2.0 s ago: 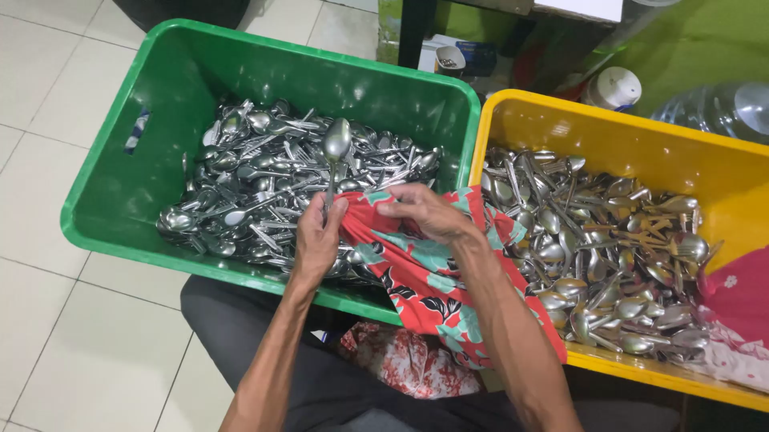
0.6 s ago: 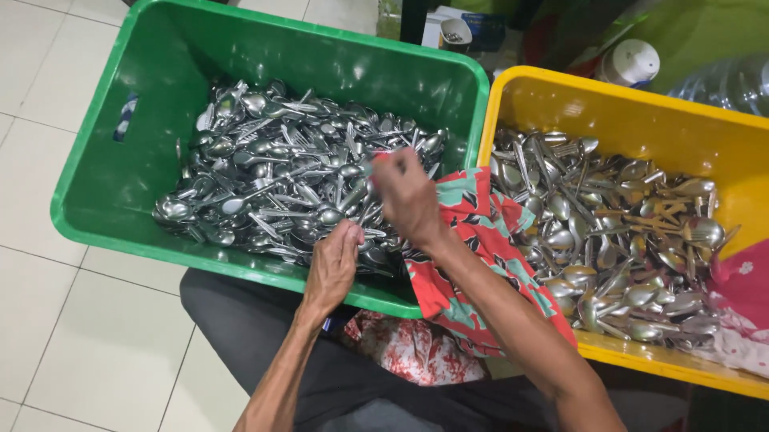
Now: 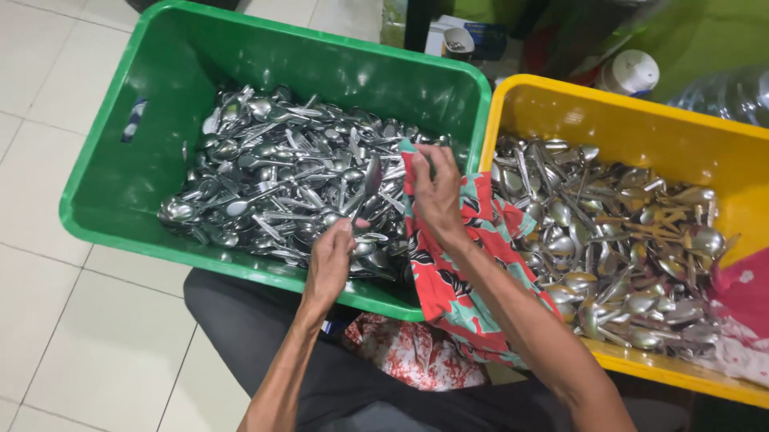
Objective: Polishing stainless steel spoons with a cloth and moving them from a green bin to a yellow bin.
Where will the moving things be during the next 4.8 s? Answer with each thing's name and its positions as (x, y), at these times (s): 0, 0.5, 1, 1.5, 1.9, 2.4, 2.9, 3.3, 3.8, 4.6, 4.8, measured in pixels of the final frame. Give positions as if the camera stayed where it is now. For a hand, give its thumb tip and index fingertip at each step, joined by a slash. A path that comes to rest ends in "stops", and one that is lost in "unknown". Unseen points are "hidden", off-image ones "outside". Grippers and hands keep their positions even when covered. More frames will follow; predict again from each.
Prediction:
red floral cloth: (466, 258) (478, 259) (481, 260) (468, 254) (466, 256) (451, 257) (446, 260) (439, 270) (460, 263) (478, 267) (488, 278)
stainless steel spoon: (364, 198) (362, 204) (366, 204) (348, 187) (369, 177) (389, 166) (400, 199) (438, 106) (385, 189) (462, 255) hidden
left hand: (346, 227)/(368, 227) (351, 226)/(366, 232) (355, 225)/(369, 233) (346, 219)/(359, 225) (365, 205)/(381, 210) (386, 203)/(399, 204) (375, 216)/(383, 229) (380, 227)/(385, 215) (390, 207)/(395, 204) (413, 248)/(427, 253) (448, 261)/(458, 270)
right hand: (418, 155)/(411, 149) (368, 189)/(368, 187) (379, 174)/(383, 177) (417, 166)/(415, 166) (385, 179)/(382, 177) (389, 174)/(401, 148) (420, 151)/(416, 157) (453, 154)/(461, 150) (426, 216)/(431, 232) (500, 255)/(510, 274) (476, 199)/(498, 222)

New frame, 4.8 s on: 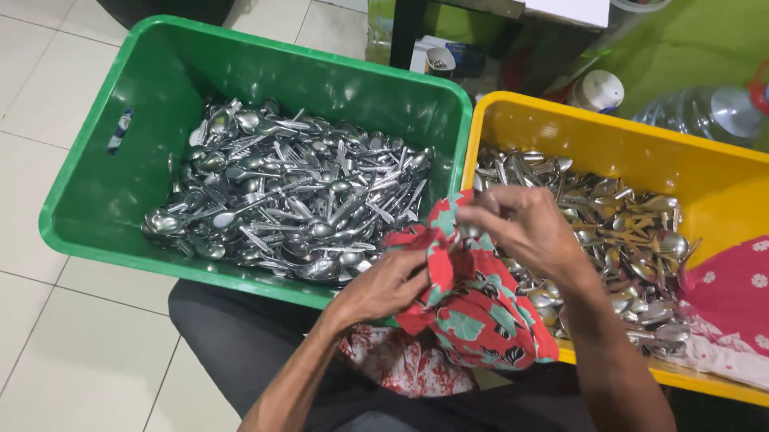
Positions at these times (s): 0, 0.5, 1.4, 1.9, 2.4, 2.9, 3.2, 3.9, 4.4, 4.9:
red floral cloth: (471, 288) (463, 302) (457, 288) (426, 278) (426, 278) (427, 279) (438, 286) (469, 270) (465, 266) (457, 270)
stainless steel spoon: hidden hidden (409, 250) (342, 201) (337, 200) (316, 210) (343, 222) (360, 234) (353, 232) (373, 223)
left hand: (432, 272)/(442, 281) (433, 250)/(444, 261) (403, 241)/(410, 234) (362, 222)/(376, 221) (358, 218)/(363, 219) (323, 221)/(334, 223) (341, 228)/(350, 230) (356, 243)/(372, 251) (347, 248)/(359, 240) (373, 244)/(378, 238)
right hand: (458, 212)/(479, 234) (434, 203)/(441, 225) (412, 183)/(428, 211) (403, 235)/(410, 243) (391, 247)/(388, 233) (428, 206)/(413, 202) (385, 231)/(390, 218) (370, 209)/(358, 193) (366, 226)/(364, 217) (374, 204)/(376, 192)

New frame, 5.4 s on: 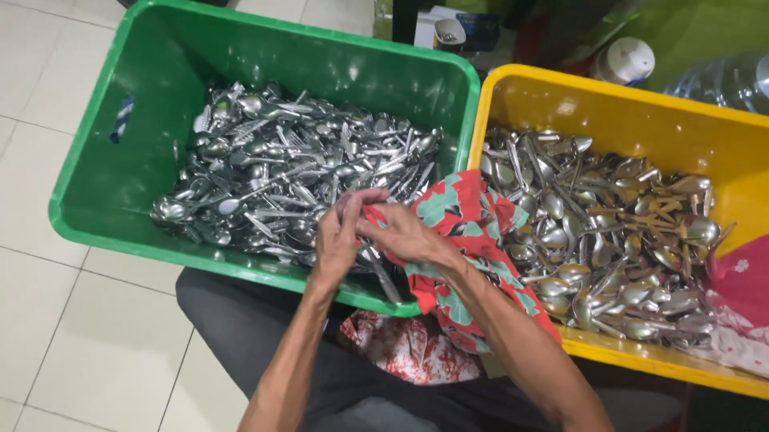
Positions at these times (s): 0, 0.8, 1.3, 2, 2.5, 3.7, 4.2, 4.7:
red floral cloth: (471, 252) (475, 256) (479, 255) (481, 247) (464, 260) (457, 246) stops
stainless steel spoon: hidden hidden hidden hidden (334, 197) (335, 212) (335, 212) (334, 202)
left hand: (358, 196)/(382, 192) (456, 144)/(447, 117) (360, 149)/(361, 137) (316, 155)/(313, 146) (317, 227)/(332, 232) (326, 228)/(334, 240) (324, 229)/(335, 241) (320, 227)/(329, 232)
right hand: (356, 230)/(370, 241) (354, 256)/(360, 258) (361, 265)/(376, 257) (363, 245)/(367, 243) (400, 161)/(403, 148) (349, 190)/(354, 186) (346, 191)/(349, 186) (382, 159)/(374, 148)

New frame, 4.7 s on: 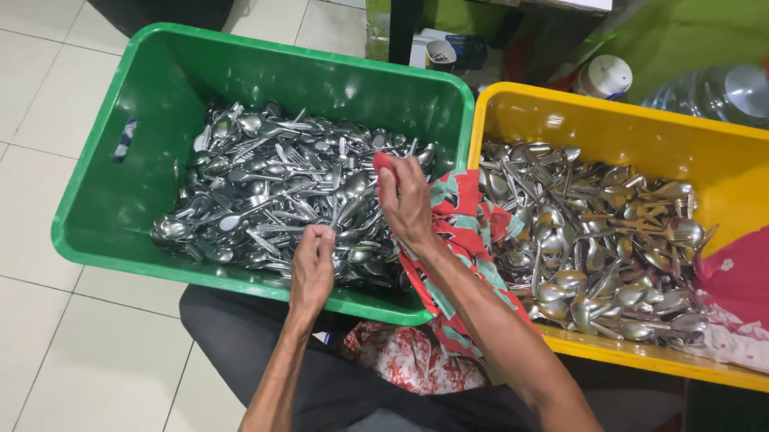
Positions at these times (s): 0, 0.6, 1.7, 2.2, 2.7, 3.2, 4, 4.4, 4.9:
red floral cloth: (463, 246) (459, 246) (460, 247) (441, 247) (457, 246) (448, 250) (437, 252) (442, 254) (446, 264)
stainless steel spoon: (340, 211) (346, 218) (347, 217) (352, 211) (343, 201) (336, 181) (373, 178) (346, 210) (395, 205)
left hand: (327, 235)/(336, 240) (333, 235)/(342, 252) (331, 237)/(339, 252) (338, 236)/(345, 253) (333, 234)/(345, 246) (324, 226)/(341, 234) (343, 207)/(339, 205) (345, 207)/(356, 221) (384, 223)/(394, 238)
right hand: (386, 168)/(379, 158) (359, 182)/(353, 173) (366, 182)/(361, 174) (374, 177)/(368, 168) (392, 166)/(383, 165) (380, 188)/(378, 183) (366, 195)/(368, 198) (358, 225)/(356, 214) (391, 162)/(397, 181)

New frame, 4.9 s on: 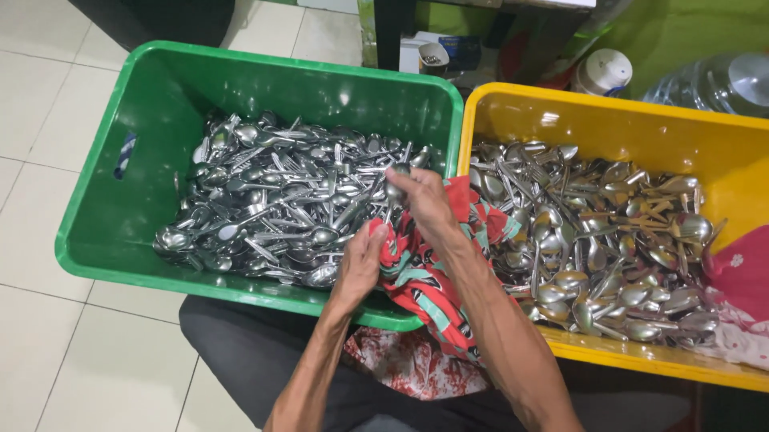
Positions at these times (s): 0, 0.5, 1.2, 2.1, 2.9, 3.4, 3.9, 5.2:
red floral cloth: (442, 266) (437, 271) (413, 262) (428, 252) (442, 277) (427, 268) (430, 267) (460, 265)
stainless steel spoon: (389, 210) (404, 198) (435, 125) (403, 257) (398, 219) (339, 201) (329, 211) (345, 219)
left hand: (379, 228)/(389, 242) (381, 247)/(386, 245) (320, 246)/(343, 233) (357, 243)/(355, 233) (392, 247)/(408, 238) (337, 230)/(358, 236) (342, 227)/(368, 240) (338, 241)/(359, 255)
right hand: (383, 168)/(390, 186) (432, 137)/(426, 158) (469, 141)/(455, 138) (431, 285)/(430, 297) (437, 168)/(401, 203) (403, 217)/(393, 209) (427, 204)/(427, 184) (382, 196)/(383, 186)

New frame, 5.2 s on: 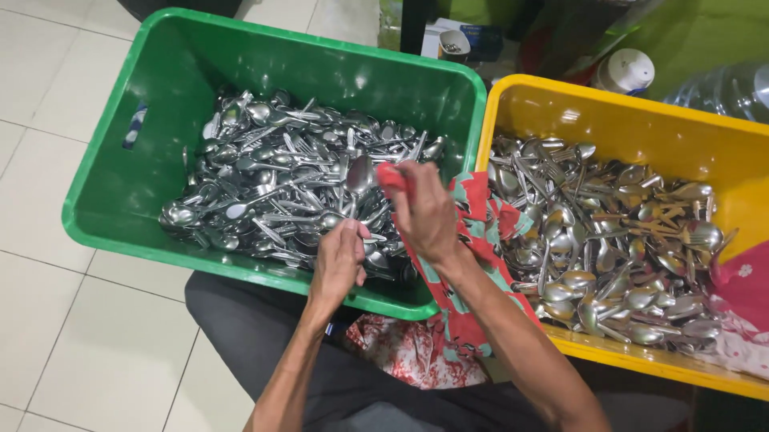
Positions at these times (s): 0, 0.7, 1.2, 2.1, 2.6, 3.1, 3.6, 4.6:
red floral cloth: (471, 254) (468, 254) (464, 247) (455, 248) (462, 248) (467, 243) (459, 250) (632, 242)
stainless steel spoon: (356, 202) (360, 218) (375, 208) (361, 210) (311, 216) (327, 207) hidden hidden
left hand: (348, 224)/(368, 239) (354, 237)/(366, 245) (377, 244)/(373, 221) (342, 180)/(361, 180) (276, 157)/(301, 150) (288, 157)/(305, 155) (403, 147)/(408, 126) (589, 214)/(632, 146)
right hand: (396, 181)/(397, 170) (385, 192)/(383, 178) (401, 167)/(388, 178) (361, 212)/(359, 201) (362, 230)/(364, 212) (370, 225)/(368, 206) (408, 199)/(397, 180) unknown

